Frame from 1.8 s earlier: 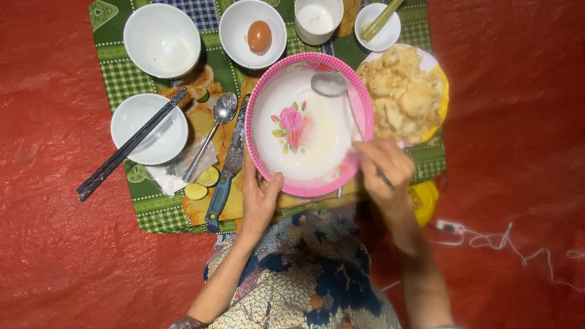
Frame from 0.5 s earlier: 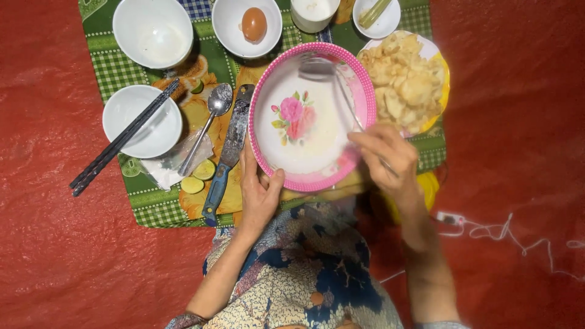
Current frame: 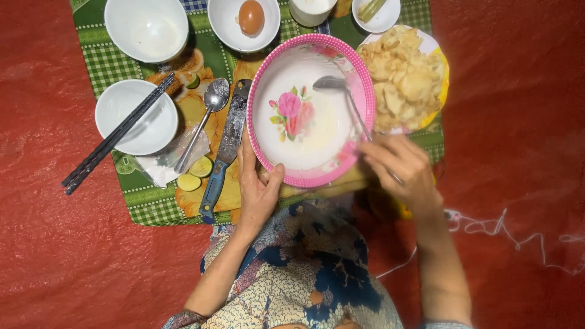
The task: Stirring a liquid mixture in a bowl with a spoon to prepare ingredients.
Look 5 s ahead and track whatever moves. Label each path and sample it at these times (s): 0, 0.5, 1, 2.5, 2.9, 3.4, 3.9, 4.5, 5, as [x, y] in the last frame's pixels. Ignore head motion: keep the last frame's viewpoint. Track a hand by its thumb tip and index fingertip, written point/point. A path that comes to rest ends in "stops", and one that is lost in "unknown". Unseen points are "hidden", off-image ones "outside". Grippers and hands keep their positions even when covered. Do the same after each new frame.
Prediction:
pink-rimmed floral mixing bowl: [311, 111] [306, 108] [298, 106] [297, 113] [296, 112] [293, 123] [289, 124] [261, 113] [261, 109]
long-handled metal ladle: [359, 123] [360, 161] [402, 158] [361, 165] [379, 176] [355, 172] [344, 162] [358, 175] [380, 185]
left hand: [287, 164]/[249, 126] [277, 157]/[239, 124] [264, 160]/[234, 129] [267, 164]/[232, 131] [262, 165]/[228, 129] [257, 176]/[245, 143] [268, 174]/[243, 135] [234, 160]/[210, 119] [235, 157]/[213, 118]
right hand: [370, 153]/[363, 148] [394, 156]/[377, 162] [441, 208]/[422, 203] [408, 181]/[385, 182] [398, 233]/[387, 227] [363, 220]/[354, 206] [340, 188]/[335, 179] [383, 193]/[364, 187] [376, 265]/[372, 251]

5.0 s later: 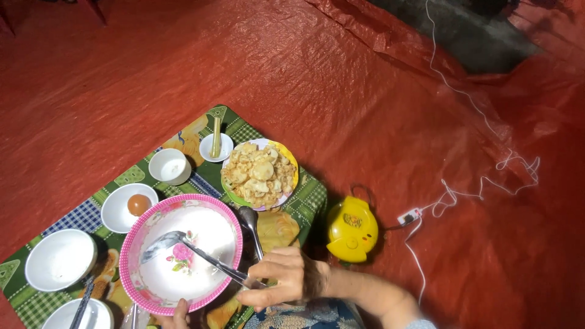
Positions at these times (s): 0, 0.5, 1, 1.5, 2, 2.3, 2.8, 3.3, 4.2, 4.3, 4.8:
pink-rimmed floral mixing bowl: [181, 254] [189, 261] [181, 248] [179, 249] [171, 256] [173, 255] [163, 260] stops
long-handled metal ladle: [207, 259] [230, 247] [215, 244] [211, 257] [197, 236] [230, 232] [228, 241] [231, 242] [215, 227] [218, 235] [231, 248]
left hand: [186, 305]/[149, 293] [199, 313]/[157, 297] [194, 292]/[149, 289] [189, 298]/[143, 287] [173, 303]/[133, 285] [174, 302]/[134, 284] [169, 306]/[127, 292] [165, 319]/[130, 299] [170, 317]/[129, 297] stops
right hand: [250, 306]/[241, 300] [249, 268]/[239, 269] [238, 260]/[229, 259] [236, 264]/[229, 267] [222, 249]/[216, 246] [249, 245]/[244, 242] [243, 243]/[237, 245] [250, 231]/[246, 236] [239, 242]/[233, 237] [240, 245]/[234, 242] [245, 229]/[245, 237]

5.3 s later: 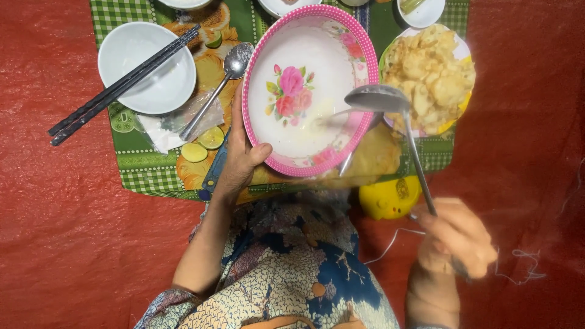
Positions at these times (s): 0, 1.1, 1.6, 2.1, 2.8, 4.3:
long-handled metal ladle: [420, 172] [365, 156] [437, 170] [384, 132] [366, 154] [363, 151]
right hand: [434, 245]/[423, 220] [415, 158]/[392, 163] [471, 240]/[450, 215] [393, 175]/[382, 159] [417, 159]/[393, 162] [388, 160]/[371, 163]

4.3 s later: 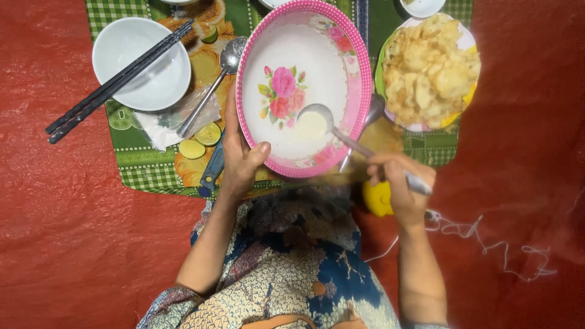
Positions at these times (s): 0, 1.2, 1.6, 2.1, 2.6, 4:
pink-rimmed floral mixing bowl: [304, 89] [312, 96] [318, 93] [307, 94] [307, 97] [312, 94]
long-handled metal ladle: [361, 149] [379, 134] [372, 147] [396, 158] [406, 147] [442, 167]
left hand: [269, 146]/[236, 85] [274, 148]/[248, 94] [287, 146]/[251, 84] [265, 143]/[249, 98] [269, 151]/[248, 95] [267, 144]/[252, 95]
right hand: [387, 158]/[370, 161] [385, 176]/[376, 170] [388, 164]/[373, 164] [442, 184]/[409, 182] [407, 209]/[400, 207] [463, 252]/[449, 227]

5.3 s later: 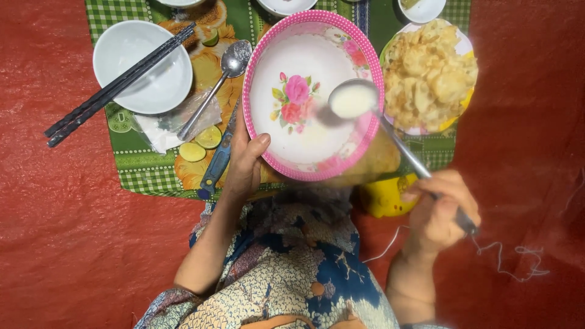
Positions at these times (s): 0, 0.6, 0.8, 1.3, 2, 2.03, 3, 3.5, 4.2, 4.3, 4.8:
long-handled metal ladle: [407, 153] [384, 149] [372, 125] [370, 157] [420, 165] [420, 165] [338, 134] [349, 122] [334, 127] [359, 136] [354, 163]
left hand: [270, 140]/[252, 90] [273, 140]/[247, 89] [275, 143]/[249, 87] [271, 136]/[253, 89] [262, 140]/[225, 99] [264, 143]/[226, 101] [309, 174]/[247, 113] stops
right hand: [451, 194]/[422, 186] [394, 209]/[386, 196] [377, 167]/[367, 154] [418, 157]/[394, 160] [430, 240]/[418, 219] [427, 235]/[418, 221] [366, 145]/[352, 150] [359, 152]/[351, 150] [346, 153]/[339, 152] [363, 160]/[357, 157] [360, 179]/[355, 175]

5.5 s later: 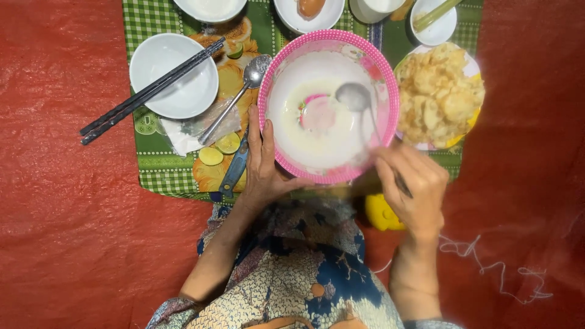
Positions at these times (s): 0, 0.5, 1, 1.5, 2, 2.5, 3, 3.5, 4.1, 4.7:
long-handled metal ladle: [378, 136] [369, 166] [344, 163] [350, 139] [381, 144] [367, 172] [349, 165] [336, 148] [335, 117] [353, 126]
right hand: [376, 158]/[371, 156] [368, 173]/[363, 174] [356, 174]/[348, 176] [361, 160]/[352, 162] [376, 160]/[371, 162] [370, 177]/[365, 180] [351, 177]/[347, 178] [341, 168]/[337, 166] [339, 138]/[335, 137] [356, 147]/[350, 147]

